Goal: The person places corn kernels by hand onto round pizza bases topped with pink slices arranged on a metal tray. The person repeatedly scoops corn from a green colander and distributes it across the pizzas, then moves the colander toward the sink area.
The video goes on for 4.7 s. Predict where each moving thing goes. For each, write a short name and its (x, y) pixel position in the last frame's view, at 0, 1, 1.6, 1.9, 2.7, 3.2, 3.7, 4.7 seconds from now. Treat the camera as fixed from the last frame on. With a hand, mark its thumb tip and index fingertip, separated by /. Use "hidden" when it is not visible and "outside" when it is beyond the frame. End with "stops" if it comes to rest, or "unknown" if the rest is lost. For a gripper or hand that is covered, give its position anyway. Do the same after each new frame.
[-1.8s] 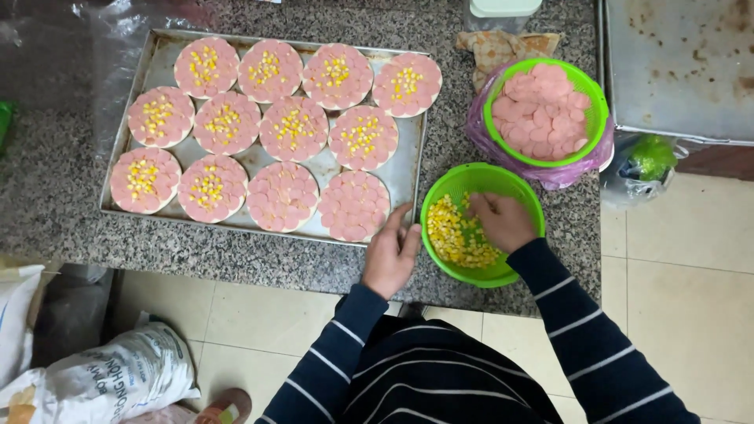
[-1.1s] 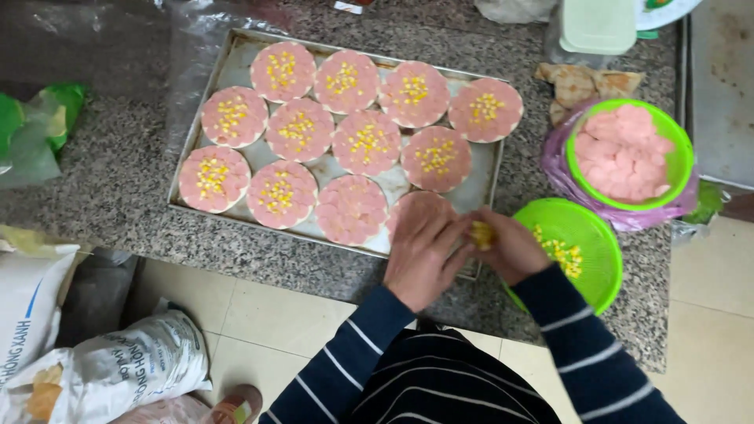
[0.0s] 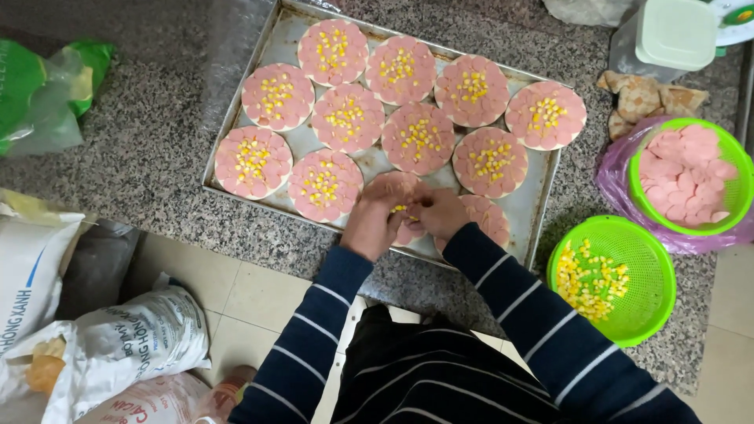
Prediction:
left hand: (409, 213)/(409, 200) (387, 218)/(388, 211) (382, 210)/(388, 202) (396, 213)/(404, 200) (380, 203)/(390, 192) (386, 192)/(405, 177) (369, 203)/(377, 191) (361, 206)/(369, 194)
right hand: (401, 209)/(406, 202) (414, 194)/(407, 187) (415, 204)/(409, 199) (425, 204)/(416, 197) (417, 205)/(411, 198) (424, 203)/(419, 198) (427, 202)/(417, 200) (425, 201)/(424, 196)

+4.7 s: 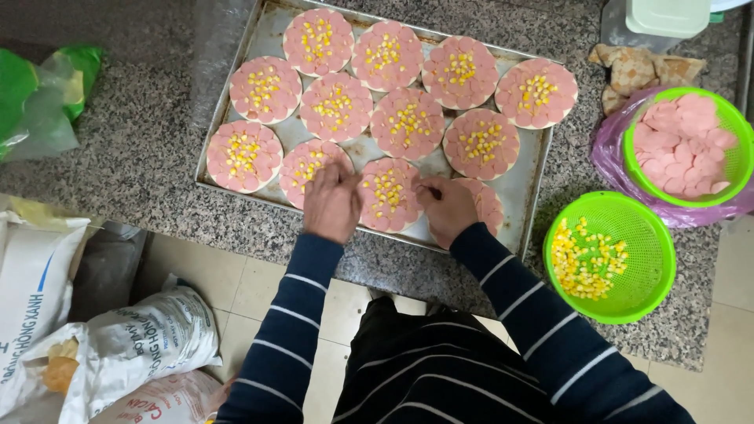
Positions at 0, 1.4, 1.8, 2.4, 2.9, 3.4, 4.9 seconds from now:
handful of yellow corn kernels: hidden hidden hidden hidden (621, 257) (537, 225) (477, 216)
left hand: (355, 192)/(362, 180) (549, 249)/(531, 222) (552, 249)/(541, 224) (558, 249)/(547, 228) (555, 246)/(547, 232) (560, 245)/(563, 210) (459, 209)/(464, 206)
right hand: (418, 184)/(419, 180) (577, 245)/(582, 234) (541, 248)/(542, 238) (615, 217)/(605, 232) (616, 223)/(607, 247) (543, 196)/(523, 208) (480, 214)/(471, 206)

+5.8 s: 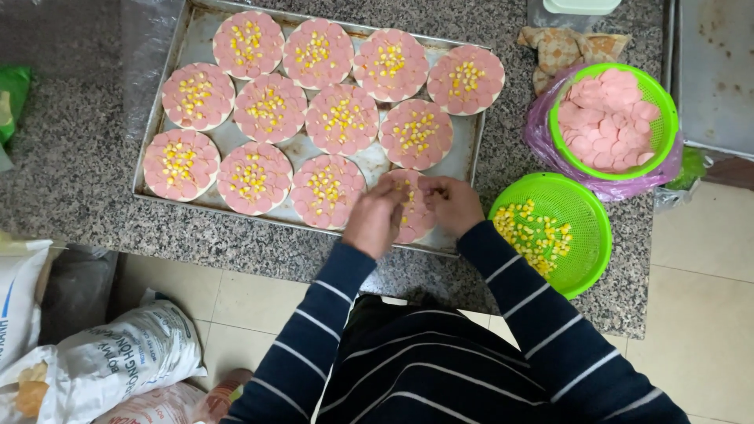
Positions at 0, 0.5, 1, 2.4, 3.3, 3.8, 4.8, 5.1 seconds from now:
left hand: (402, 206)/(410, 199) (395, 195)/(410, 189) (385, 208)/(395, 202) (391, 198)/(397, 190) (435, 199)/(437, 189) (398, 184)/(400, 178) (467, 227)/(470, 223) (450, 228)/(450, 224)
right hand: (431, 193)/(422, 186) (426, 202)/(424, 188) (427, 203)/(425, 190) (426, 198)/(424, 191) (449, 153)/(415, 163) (461, 165)/(446, 165) (497, 243)/(507, 230) (522, 226)/(523, 220)

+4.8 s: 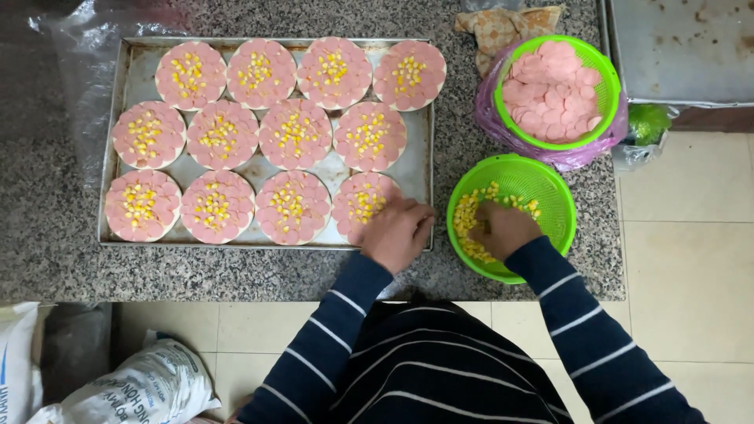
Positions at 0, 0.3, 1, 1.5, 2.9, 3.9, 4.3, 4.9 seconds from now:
left hand: (432, 219)/(435, 214) (415, 223)/(416, 219) (415, 222)/(416, 205) (374, 239)/(370, 233) (369, 233)/(376, 223) (442, 221)/(448, 208) stops
right hand: (469, 229)/(478, 214) (490, 208)/(491, 202) (419, 208)/(419, 201) (390, 234)/(391, 233) (532, 193)/(520, 188) (461, 210)/(457, 206) (456, 209)/(453, 207) (448, 214)/(450, 214)

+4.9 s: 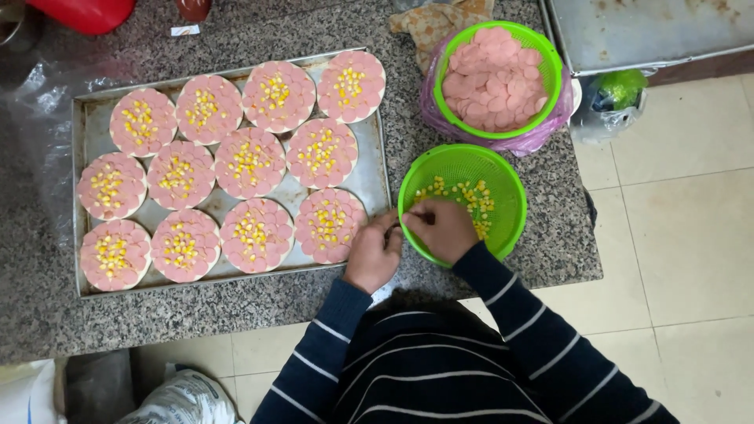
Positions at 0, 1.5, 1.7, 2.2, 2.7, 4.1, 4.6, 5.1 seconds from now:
green colander with corn kernels: (462, 205) (462, 205) (462, 205) (462, 205) (469, 207) (700, 325) (720, 308) (706, 306)
left hand: (398, 229)/(405, 210) (454, 230)/(459, 211) (458, 233)/(459, 211) (445, 235)/(446, 216) (421, 234)/(406, 208) (450, 322)/(456, 298) (626, 329)/(601, 281) (638, 318)/(617, 287)
right hand: (403, 218)/(408, 216) (641, 245)/(630, 247) (640, 244)/(638, 241) (650, 218)/(646, 215) (509, 223)/(517, 203) (681, 381)/(706, 356) (704, 358)/(722, 327) (693, 290)/(673, 272)

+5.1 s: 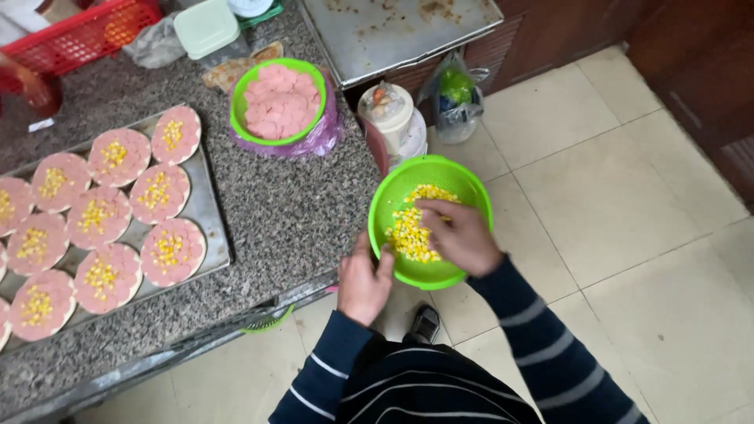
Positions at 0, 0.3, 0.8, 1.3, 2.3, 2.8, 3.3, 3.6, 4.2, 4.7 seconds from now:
green colander with corn kernels: (430, 221) (440, 221) (431, 217) (431, 221) (352, 204) (365, 197) (375, 210) (377, 215) (402, 208) (323, 240)
left hand: (387, 246)/(379, 229) (398, 247)/(385, 219) (396, 244)/(382, 215) (396, 249)/(382, 219) (314, 238)/(303, 222) (327, 232)/(322, 218) (338, 244)/(339, 243) (338, 248)/(339, 245) (367, 241)/(364, 233) (305, 286)/(297, 279)
right hand: (427, 213)/(415, 205) (412, 208)/(405, 200) (397, 197)/(390, 204) (390, 203)/(397, 209) (474, 162)/(475, 164) (448, 134)/(442, 129) (436, 167)/(430, 167) (434, 190)/(433, 195) (460, 201)/(454, 190) (445, 206)/(433, 204)

